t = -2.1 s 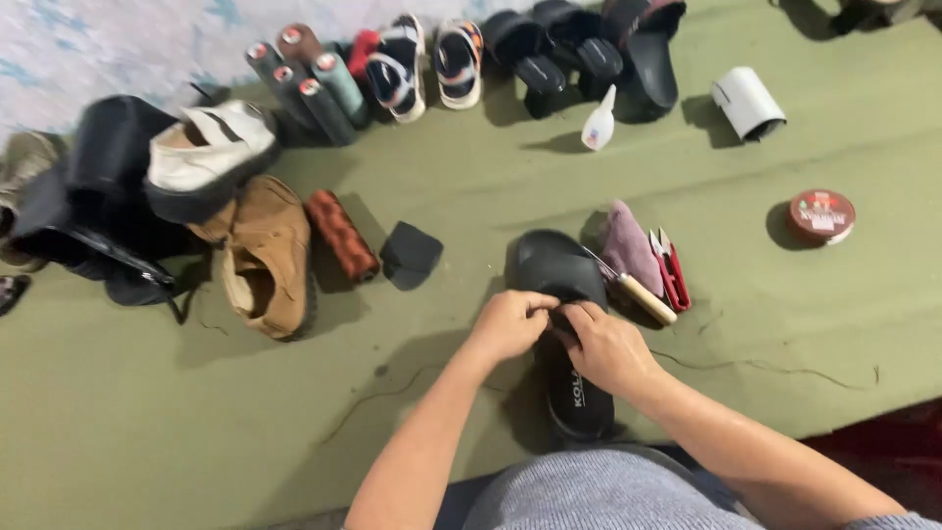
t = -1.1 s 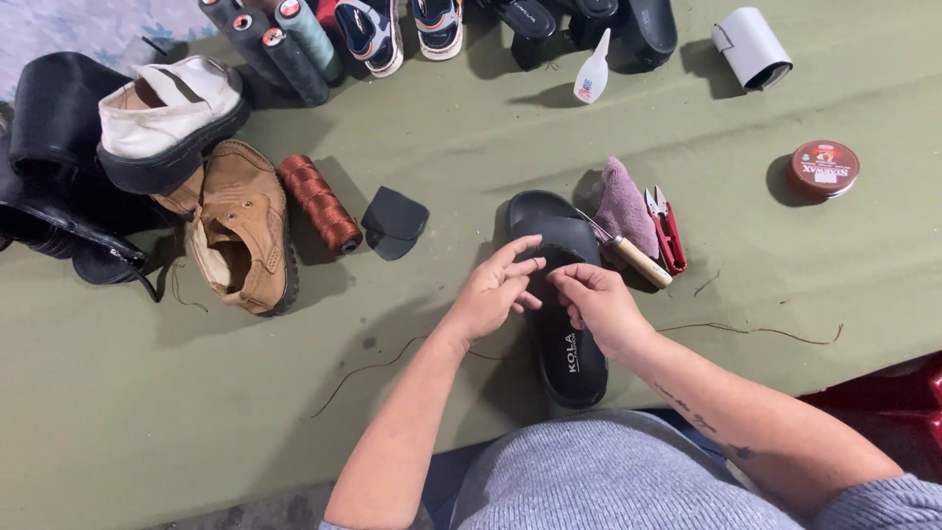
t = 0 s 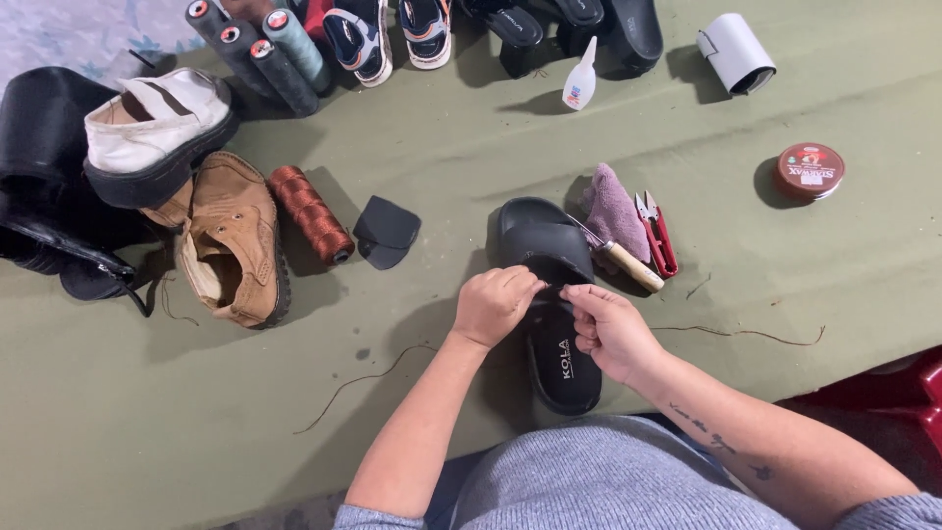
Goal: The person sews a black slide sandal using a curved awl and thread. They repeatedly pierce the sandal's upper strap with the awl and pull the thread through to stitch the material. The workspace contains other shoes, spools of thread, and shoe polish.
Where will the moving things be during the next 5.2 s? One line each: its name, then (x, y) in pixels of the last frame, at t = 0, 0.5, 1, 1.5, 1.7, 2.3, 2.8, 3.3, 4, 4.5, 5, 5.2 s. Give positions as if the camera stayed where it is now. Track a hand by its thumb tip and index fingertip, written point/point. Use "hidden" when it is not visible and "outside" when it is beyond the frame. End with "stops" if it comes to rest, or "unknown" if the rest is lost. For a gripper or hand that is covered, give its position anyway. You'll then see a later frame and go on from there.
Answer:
long strand of brown thread: (553, 289) (555, 290) (555, 294) (595, 309) (546, 293) (506, 287) (489, 263) (479, 260) (521, 263) (513, 265) (495, 276) (493, 277)
left hand: (539, 284)/(530, 282) (537, 287)/(529, 284) (536, 288)/(534, 288) (620, 283)/(635, 287) (518, 245)/(514, 257) (506, 295)/(504, 277) (482, 274)/(488, 277) (470, 281)/(467, 284) (492, 273)/(495, 275) (485, 267)/(488, 274) stops
right hand: (566, 290)/(565, 296) (572, 287)/(568, 289) (574, 295)/(569, 300) (560, 318)/(555, 310) (687, 272)/(676, 283) (546, 314)/(543, 288) (550, 313)/(547, 283) (540, 302)/(537, 278) (531, 278)/(528, 292) (550, 268)/(541, 269) (558, 270)/(556, 272) (561, 270)/(559, 275)

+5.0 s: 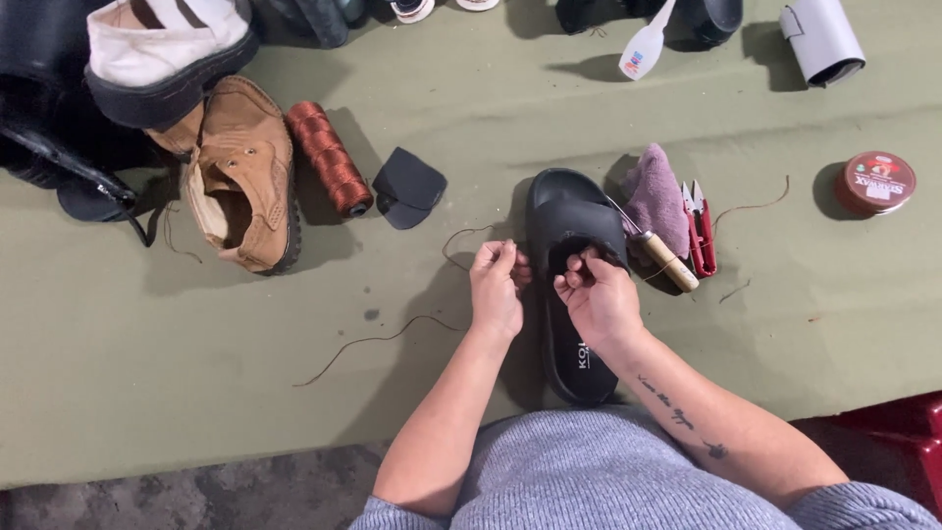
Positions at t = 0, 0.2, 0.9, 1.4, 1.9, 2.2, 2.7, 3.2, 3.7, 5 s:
wooden-handled awl: (652, 244) (652, 244) (652, 244) (652, 245) (646, 248) (702, 258) (604, 289) stops
long strand of brown thread: (542, 261) (539, 261) (586, 273) (538, 251) stops
left hand: (511, 241)/(512, 250) (512, 241)/(514, 250) (276, 311)/(271, 315) (444, 302)/(442, 291) (546, 284)/(526, 265) (539, 281)/(529, 260) (532, 278)/(533, 255) (532, 276)/(536, 262) stops
right hand: (589, 254)/(586, 257) (592, 255)/(589, 260) (804, 339)/(806, 363) (671, 256)/(674, 228) (647, 280)/(654, 245) (701, 283)/(697, 260) (618, 312)/(600, 283) (607, 304)/(591, 282) (607, 304)/(591, 291) (607, 300)/(597, 277)

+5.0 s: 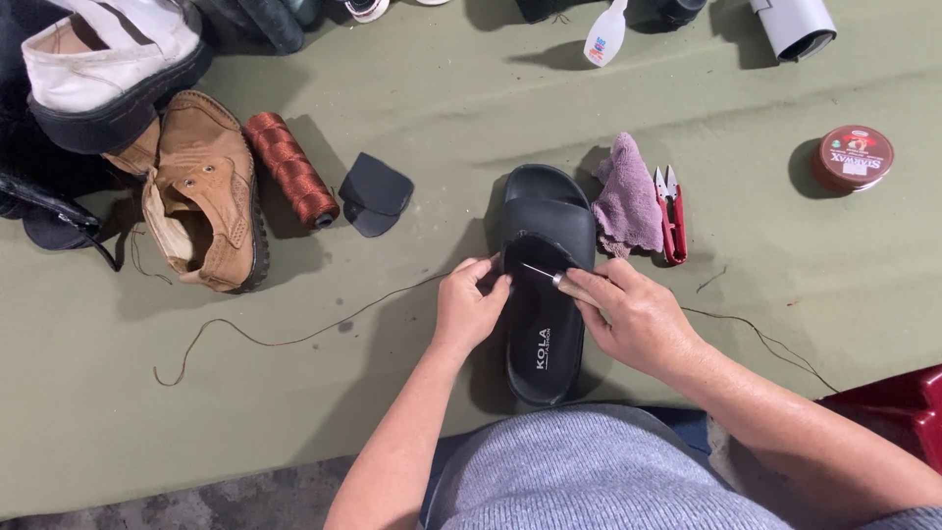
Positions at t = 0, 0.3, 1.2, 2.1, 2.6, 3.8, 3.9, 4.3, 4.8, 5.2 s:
black KOLA slide sandal: (548, 284) (545, 286) (552, 277) (550, 265) (550, 263) (548, 263) (548, 263) (546, 261) (557, 272) (576, 280)
wooden-handled awl: (567, 286) (563, 276) (561, 251) (555, 237) (552, 239) (550, 238) (549, 237) (549, 243) (561, 276) (585, 281)
long strand of brown thread: (431, 280) (431, 280) (431, 280) (431, 280) (412, 168) (449, 200) (453, 203) (465, 212) (467, 213) (384, 281)
left hand: (506, 279)/(507, 264) (496, 274)/(495, 257) (510, 274)/(506, 225) (493, 260)/(490, 233) (486, 244)/(493, 244) (481, 242)/(485, 250) (481, 242)/(488, 249) (481, 247)/(484, 250) (474, 235)/(481, 231) (589, 222)/(563, 199)
right hand: (579, 299)/(567, 276) (582, 286)/(564, 269) (582, 259)/(558, 247) (573, 248)/(552, 230) (572, 251)/(550, 237) (567, 250)/(549, 234) (567, 249)/(548, 233) (561, 257)/(550, 239) (567, 297)/(570, 271) (595, 296)/(597, 275)

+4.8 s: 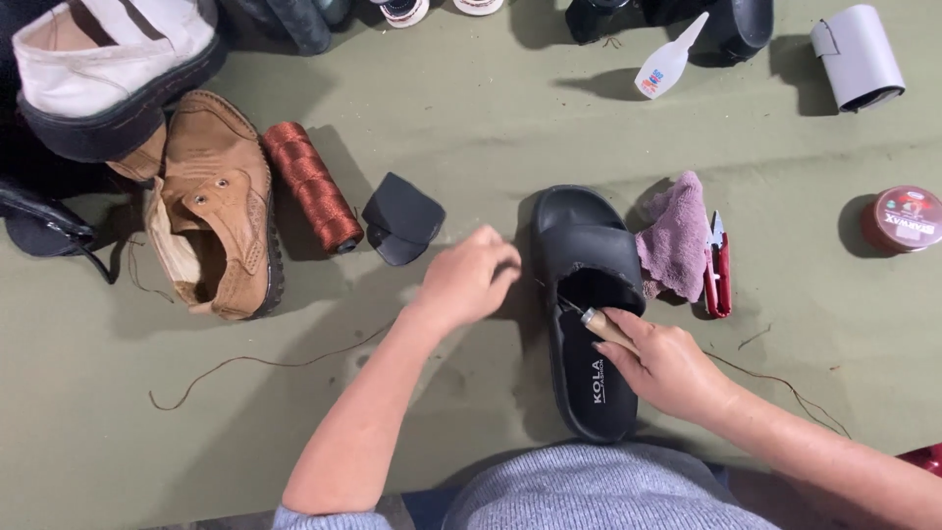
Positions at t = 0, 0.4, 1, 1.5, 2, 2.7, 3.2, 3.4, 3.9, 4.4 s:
black KOLA slide sandal: (589, 312) (636, 354) (582, 378) (595, 427) (598, 431) (608, 441) (611, 454) (618, 455) (593, 452) (574, 392)
wooden-handled awl: (598, 322) (630, 338) (587, 367) (604, 412) (615, 411) (623, 426) (626, 430) (633, 440) (642, 459) (649, 405)
long strand of brown thread: (527, 275) (434, 351) (434, 351) (434, 351) (434, 351) (434, 351) (434, 351) (434, 351) (564, 409) (555, 370)
left hand: (511, 275)/(517, 270) (650, 286)/(611, 246) (547, 306)/(572, 261) (563, 342)/(583, 292) (570, 334)/(596, 292) (574, 339)/(604, 293) (578, 341)/(608, 298) (581, 343)/(615, 293) (563, 342)/(597, 293) (539, 297)/(563, 247)
right hand: (605, 347)/(607, 317) (637, 350)/(636, 325) (586, 376)/(579, 339) (616, 411)/(595, 387) (626, 417)/(613, 361) (629, 430)/(615, 370) (639, 433)/(617, 368) (641, 424)/(605, 410) (654, 459)/(623, 388) (653, 408)/(640, 346)

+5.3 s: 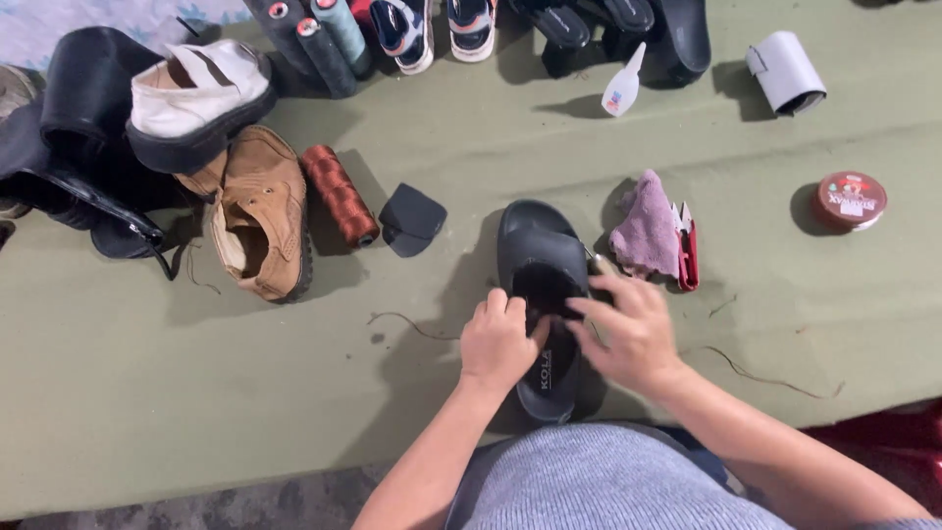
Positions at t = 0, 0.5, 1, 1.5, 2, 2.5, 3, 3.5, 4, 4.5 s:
long strand of brown thread: (542, 314) (547, 307) (558, 301) (569, 295) (578, 304) (555, 284) (500, 277) (432, 278) (499, 274) (509, 284)
left hand: (546, 319)/(515, 320) (538, 303)/(530, 313) (530, 302)/(549, 293) (533, 298)/(540, 293) (579, 295)/(577, 297) (479, 274)/(482, 266) (497, 278)/(500, 278) (360, 280)/(361, 280) (494, 274)/(499, 277) (493, 264)/(496, 268)
right hand: (569, 322)/(569, 302) (580, 304)/(580, 301) (573, 302)/(571, 309) (648, 280)/(645, 281) (539, 327)/(532, 290) (854, 238)/(859, 226) (522, 389)/(520, 323) (542, 394)/(552, 314) (529, 298)/(524, 277) (529, 289)/(525, 301)

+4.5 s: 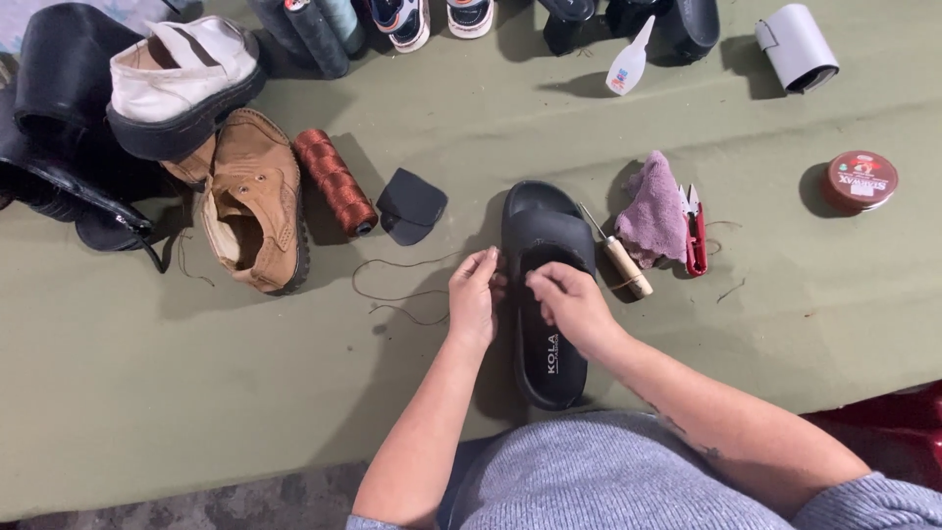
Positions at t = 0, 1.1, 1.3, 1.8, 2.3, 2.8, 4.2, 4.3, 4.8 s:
wooden-handled awl: (617, 250) (617, 250) (617, 250) (618, 257) (637, 285) (572, 295) (584, 286) (582, 292) (582, 295)
long strand of brown thread: (512, 271) (517, 279) (445, 270) stops
left hand: (495, 250)/(498, 254) (486, 246)/(490, 253) (495, 275)/(485, 271) (508, 290)/(499, 265) (513, 285)/(508, 266) (513, 281)/(514, 266) stops
right hand: (533, 275)/(530, 288) (544, 299)/(548, 307) (630, 350)/(631, 349) (614, 278)/(617, 241) (638, 308)/(633, 271) (583, 315)/(564, 293) (602, 307)/(576, 294) (600, 313)/(576, 303) (586, 316)/(572, 300)

